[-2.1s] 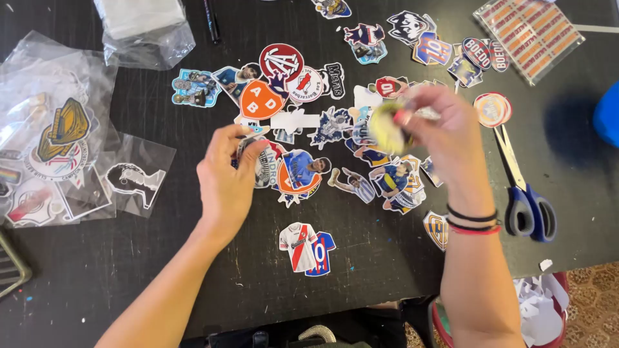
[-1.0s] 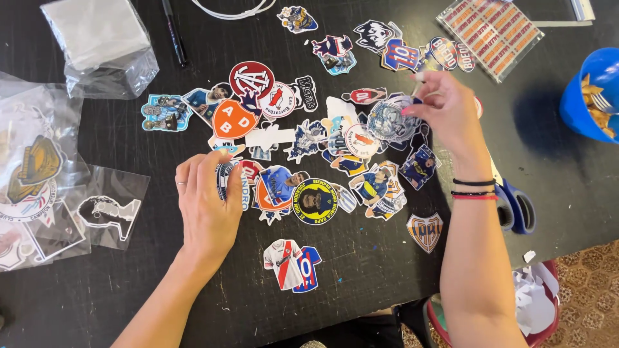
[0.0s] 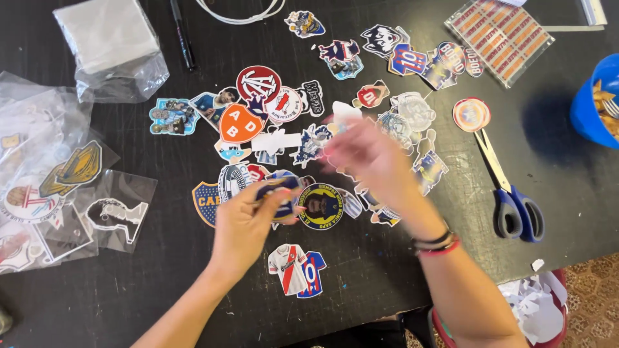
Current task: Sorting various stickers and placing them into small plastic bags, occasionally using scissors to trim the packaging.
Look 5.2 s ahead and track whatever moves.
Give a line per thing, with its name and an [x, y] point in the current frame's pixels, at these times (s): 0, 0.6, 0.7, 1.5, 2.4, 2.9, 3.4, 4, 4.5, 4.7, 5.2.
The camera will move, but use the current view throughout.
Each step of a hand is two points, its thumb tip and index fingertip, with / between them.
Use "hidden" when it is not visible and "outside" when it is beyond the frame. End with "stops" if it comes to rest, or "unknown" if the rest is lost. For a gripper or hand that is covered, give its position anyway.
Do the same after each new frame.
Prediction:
navy and yellow number 10 jersey sticker: [278, 192] [240, 179] [240, 180] [301, 227] [268, 184] [260, 178] [287, 194] [284, 203] [286, 207] [287, 209] [285, 189]
round grey patterned sticker: [395, 130] [393, 125] [394, 124] hidden [403, 94] stops
pack of clear plastic bags: [113, 50] [113, 50] [113, 50] [113, 50] [113, 50] [113, 50] [113, 50] [113, 50] [135, 64] [122, 40] [99, 56]
left hand: [285, 196]/[291, 179] [244, 182]/[234, 168] [243, 182]/[234, 168] [287, 211]/[308, 199] [256, 182]/[260, 164] [256, 181]/[249, 156] [290, 205]/[277, 172] [289, 190]/[280, 158] [280, 191]/[270, 151] [281, 189]/[270, 146] [286, 184]/[285, 158]
right hand: [333, 156]/[333, 144] [382, 143]/[424, 77] [384, 141]/[415, 82] [305, 194]/[294, 176] [455, 105]/[470, 84] unknown

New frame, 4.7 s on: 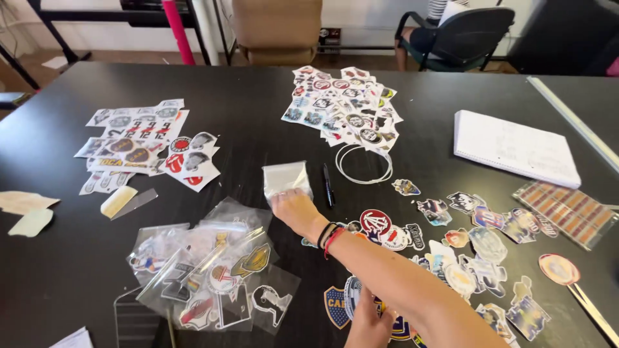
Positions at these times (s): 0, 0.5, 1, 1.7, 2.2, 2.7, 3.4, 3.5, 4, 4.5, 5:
navy and yellow number 10 jersey sticker: [395, 324] [394, 305] [388, 295] [413, 314] [424, 325] [352, 257] [368, 298] [374, 298] [397, 298] [452, 288] [428, 308]
small clear plastic bag: hidden [297, 194] [353, 211] [428, 327] [434, 321] [401, 253] [430, 272] [447, 310] [408, 344] [410, 318] [402, 310]
pack of clear plastic bags: [287, 184] [286, 193] [293, 206] stops
left hand: [390, 304]/[382, 266] [397, 299]/[394, 278] [393, 292]/[393, 277] [422, 310]/[424, 307] [439, 323]/[432, 329] [355, 252]/[351, 245] [380, 303]/[386, 302] [379, 307]/[387, 303] [404, 296]/[396, 299] [398, 281]/[390, 270] [394, 273]/[380, 250]
right hand: [288, 201]/[282, 200] [291, 179]/[284, 182] [382, 148]/[389, 136] [429, 285]/[419, 257] [434, 275]/[435, 268] [435, 273]/[431, 267] [477, 259]/[469, 247] [467, 287]/[456, 266] [424, 280]/[434, 257] [456, 276]/[452, 248] [429, 303]/[424, 259]

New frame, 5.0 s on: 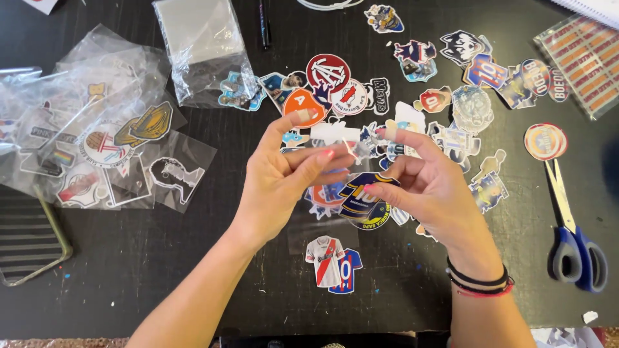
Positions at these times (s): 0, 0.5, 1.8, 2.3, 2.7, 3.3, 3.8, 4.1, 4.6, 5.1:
navy and yellow number 10 jersey sticker: [368, 196] [401, 158] [381, 177] [366, 193] [355, 196] [317, 255] [339, 219] [337, 210] [331, 207] [339, 220]
small clear plastic bag: [329, 203] [341, 206] [353, 206] [350, 206] [345, 206] [308, 253] [333, 202] [330, 198] [333, 196] [357, 198]
left hand: [325, 157]/[313, 122] [348, 185]/[335, 141] [354, 191]/[345, 147] [347, 176]/[339, 143] [340, 169]/[334, 142] [322, 159]/[306, 117] [328, 227]/[320, 179] [335, 228]/[321, 182] [340, 220]/[322, 178] [334, 244]/[323, 189]
right hand: [370, 192]/[378, 135] [418, 152]/[449, 119] [382, 177]/[412, 132] [374, 188]/[391, 137] [362, 197]/[397, 129] [334, 229]/[310, 129] [348, 223]/[326, 111] [343, 201]/[328, 117] [340, 195]/[353, 137] [395, 180]/[408, 113]

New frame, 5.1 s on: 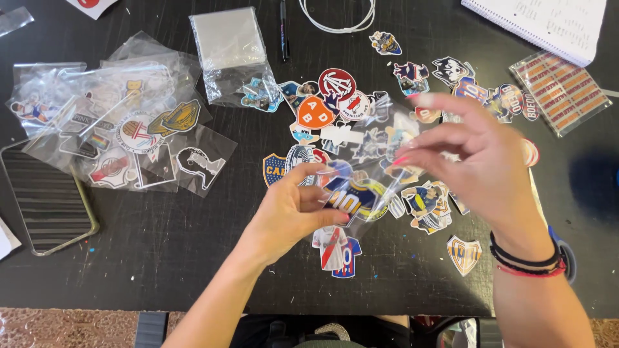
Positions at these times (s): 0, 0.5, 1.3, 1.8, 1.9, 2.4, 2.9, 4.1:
navy and yellow number 10 jersey sticker: [350, 197] [350, 220] hidden hidden hidden hidden hidden hidden
small clear plastic bag: [366, 179] [364, 204] [365, 191] [363, 202] [360, 202] [360, 197] [367, 190] [373, 195]
left hand: [344, 219]/[334, 175] [351, 216]/[361, 201] [337, 200]/[343, 190] [345, 199]/[347, 186] [341, 192]/[337, 182] [340, 182]/[328, 162] [340, 175]/[353, 173] [342, 186]/[351, 180]
right hand: [399, 161]/[410, 108] [383, 181]/[397, 105] [402, 215]/[465, 153] [397, 206]/[418, 168] [399, 199]/[411, 162] [402, 180]/[418, 143] [424, 174]/[438, 127] [432, 184]/[448, 143]

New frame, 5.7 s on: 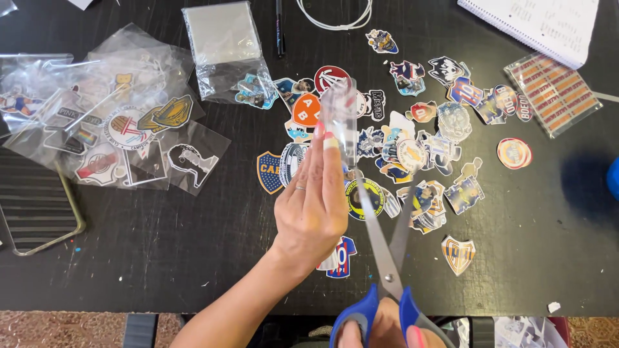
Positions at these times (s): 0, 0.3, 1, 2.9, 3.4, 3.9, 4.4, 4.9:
small clear plastic bag: [339, 126] [339, 126] [359, 158] [152, 103] stops
blue-handled scissors: [390, 280] [384, 269] [376, 245] hidden hidden [556, 236] [556, 225] [556, 225]
left hand: [332, 158]/[331, 143] [334, 158]/[331, 146] [356, 201]/[359, 183] [98, 84]/[103, 79] [94, 68]/[47, 37] [103, 97]/[185, 122] [287, 179]/[292, 157] [362, 191]/[349, 146]
right hand: [409, 335]/outside [399, 311]/[351, 329] [376, 272]/[351, 334] unknown

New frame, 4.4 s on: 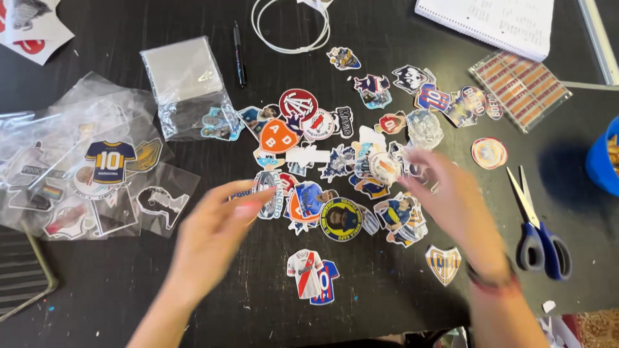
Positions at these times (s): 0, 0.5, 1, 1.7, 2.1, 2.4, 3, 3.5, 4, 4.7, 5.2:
round white sticker with red emblem: [385, 168] [381, 161] [401, 163] [334, 200] [308, 180] [322, 174] [268, 155] [264, 155] [272, 159] [313, 181] [323, 174]
round white sticker with red emblem: [319, 125] [319, 125] [319, 125] [319, 125] [319, 125] [319, 125] [319, 125] [318, 121] [349, 118] [316, 178] [326, 172]
left hand: [251, 211]/[257, 187] [337, 209]/[318, 165] [301, 173]/[298, 158] [327, 195]/[326, 192] [300, 180]/[297, 168] [300, 179]/[301, 164] [262, 158]/[246, 130] [250, 155]/[240, 135] [256, 153]/[246, 137] [231, 150]/[227, 140] [207, 122]/[198, 66]
right hand: [398, 181]/[410, 155] [352, 193]/[370, 126] [383, 137]/[394, 115] [352, 154]/[352, 144] [381, 138]/[382, 128] [336, 177]/[343, 147] [379, 143]/[385, 119] [325, 144]/[340, 105] [357, 115]/[366, 82] [318, 181]/[322, 152] [336, 173]/[337, 154]

